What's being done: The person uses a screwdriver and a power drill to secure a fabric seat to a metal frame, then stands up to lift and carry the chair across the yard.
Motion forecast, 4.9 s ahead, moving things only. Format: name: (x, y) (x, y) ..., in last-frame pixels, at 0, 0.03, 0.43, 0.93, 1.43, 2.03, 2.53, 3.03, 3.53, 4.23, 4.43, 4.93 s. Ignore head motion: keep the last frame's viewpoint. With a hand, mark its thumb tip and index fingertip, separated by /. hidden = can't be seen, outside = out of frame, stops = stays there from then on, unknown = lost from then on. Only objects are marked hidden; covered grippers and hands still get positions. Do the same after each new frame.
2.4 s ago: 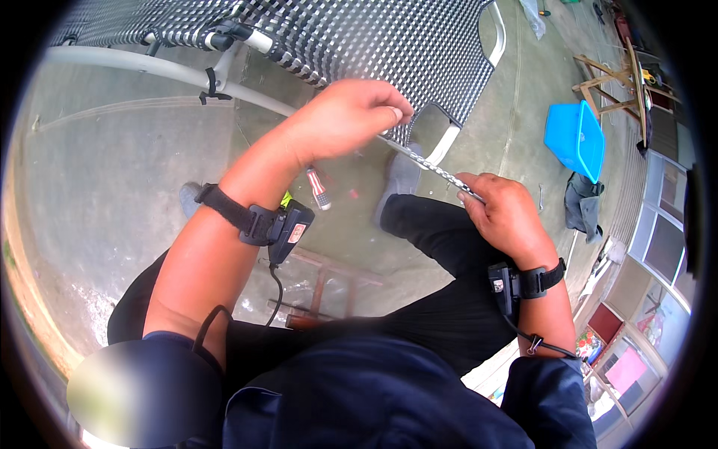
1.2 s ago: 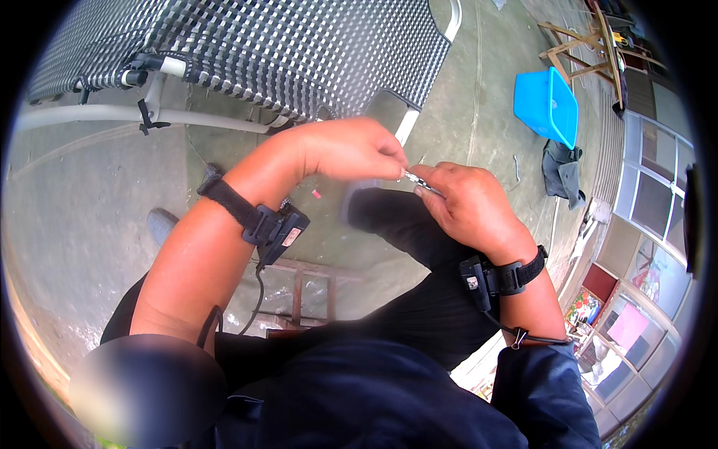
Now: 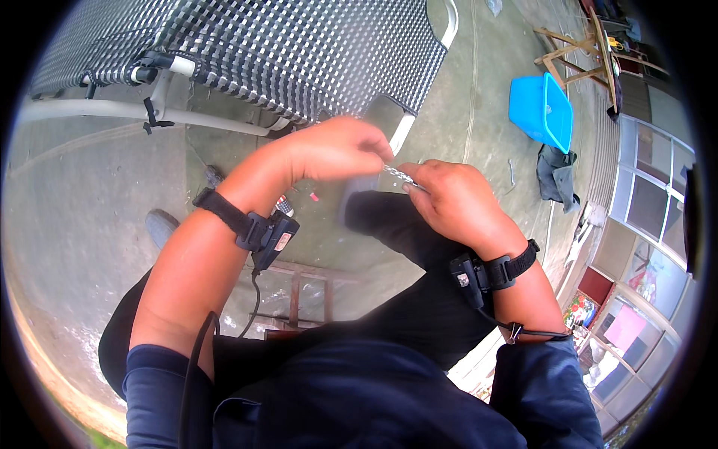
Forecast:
left hand: (376, 164)/(383, 159) (375, 164)/(382, 158) (357, 145)/(367, 132) (298, 137)/(306, 121) (125, 248)/(141, 189) (137, 368)/(128, 356) (133, 314)/(130, 300) (142, 317)/(141, 304) (168, 375)/(164, 359) (111, 364)/(106, 310) outside/(341, 415) (611, 165)/(575, 159)
right hand: (415, 192)/(400, 166) (416, 192)/(401, 166) (414, 190)/(405, 173) (415, 182)/(407, 164) (431, 181)/(425, 171) (480, 165)/(470, 150) (467, 98)/(460, 93) (490, 156)/(479, 151) (498, 305)/(487, 297) (514, 329)/(503, 323) (531, 329)/(522, 325) (594, 277)/(586, 274)

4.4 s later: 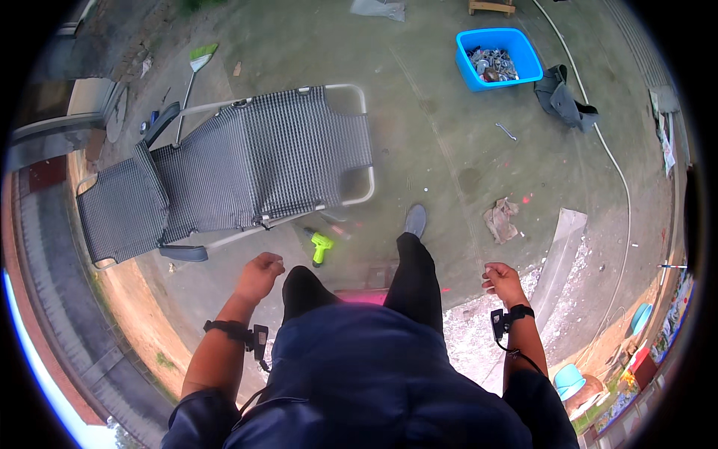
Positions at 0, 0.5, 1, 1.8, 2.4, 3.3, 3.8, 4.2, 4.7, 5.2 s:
black and white woven folding lounge chair: (222, 168) (222, 168) (222, 168) (222, 168) (222, 168) (222, 168) (244, 156) stops
left hand: (279, 266)/(279, 264) (321, 207)/(321, 209) (331, 135)/(334, 141) (349, 68)/(358, 74) (354, 70)/(364, 69) (366, 107)/(381, 111) (377, 121)/(386, 118) (383, 115)/(391, 112) (385, 108)/(393, 108) (384, 101)/(391, 100)
right hand: (488, 272)/(484, 269) (544, 209)/(539, 208) (481, 44)/(481, 49) outside (214, 37)/(213, 44) (186, 109)/(173, 121) (181, 107)/(171, 119) (185, 106)/(177, 118) (189, 105)/(181, 116) (191, 108)/(184, 119)

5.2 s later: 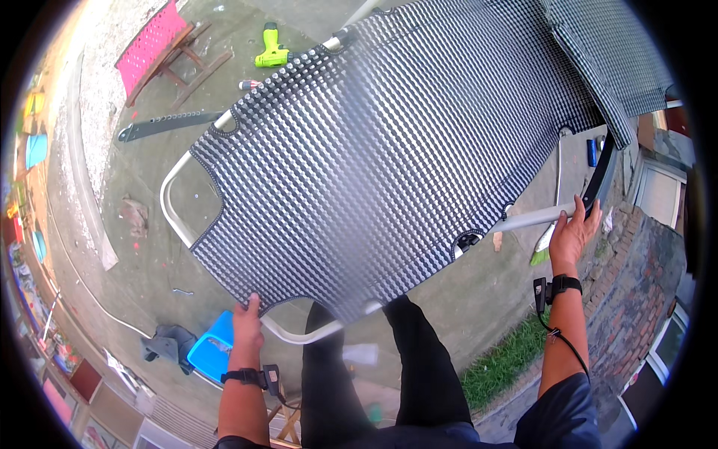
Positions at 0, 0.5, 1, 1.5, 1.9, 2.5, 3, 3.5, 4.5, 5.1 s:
black and white woven folding lounge chair: (438, 135) (439, 143) (479, 287) (499, 389) (489, 386) (568, 295) (546, 316) (550, 311) (545, 272) (536, 258)
left hand: (254, 297)/(254, 294) (244, 319)/(245, 309) (267, 379)/(270, 362) outside/(344, 438) outside (418, 428)/(423, 410) (407, 423)/(408, 415) (476, 428)/(473, 413) (429, 359)/(430, 351) (453, 350)/(455, 342)
right hand: (568, 215)/(580, 195) (567, 198)/(579, 177) (448, 351)/(468, 320) (419, 431)/(420, 445) (445, 439)/(452, 447) (473, 407)/(487, 410) (447, 416)/(462, 419) (469, 421)/(488, 415) (533, 428)/(554, 421) (523, 448)/(537, 433)

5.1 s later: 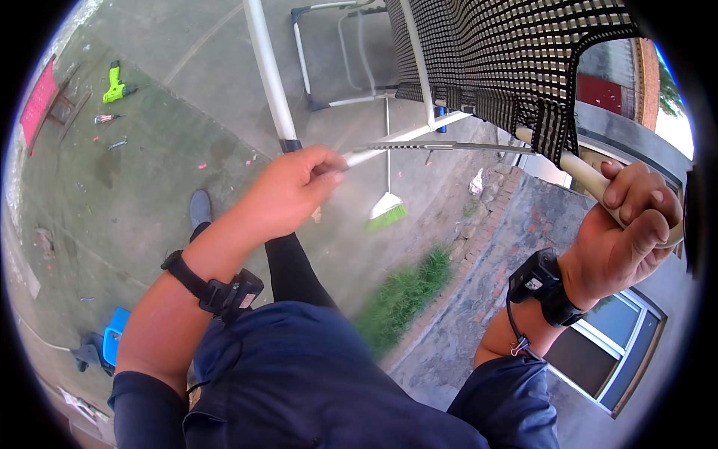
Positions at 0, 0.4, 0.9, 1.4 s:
black and white woven folding lounge chair: (460, 62) (465, 66) (471, 60) (477, 63)
left hand: (339, 177)/(341, 172) (356, 160)/(357, 145) (405, 157)/(407, 141) (406, 160)/(410, 150)
right hand: (654, 239)/(648, 180) (650, 265)/(642, 204) (646, 306)/(654, 214) (648, 309)/(652, 221)

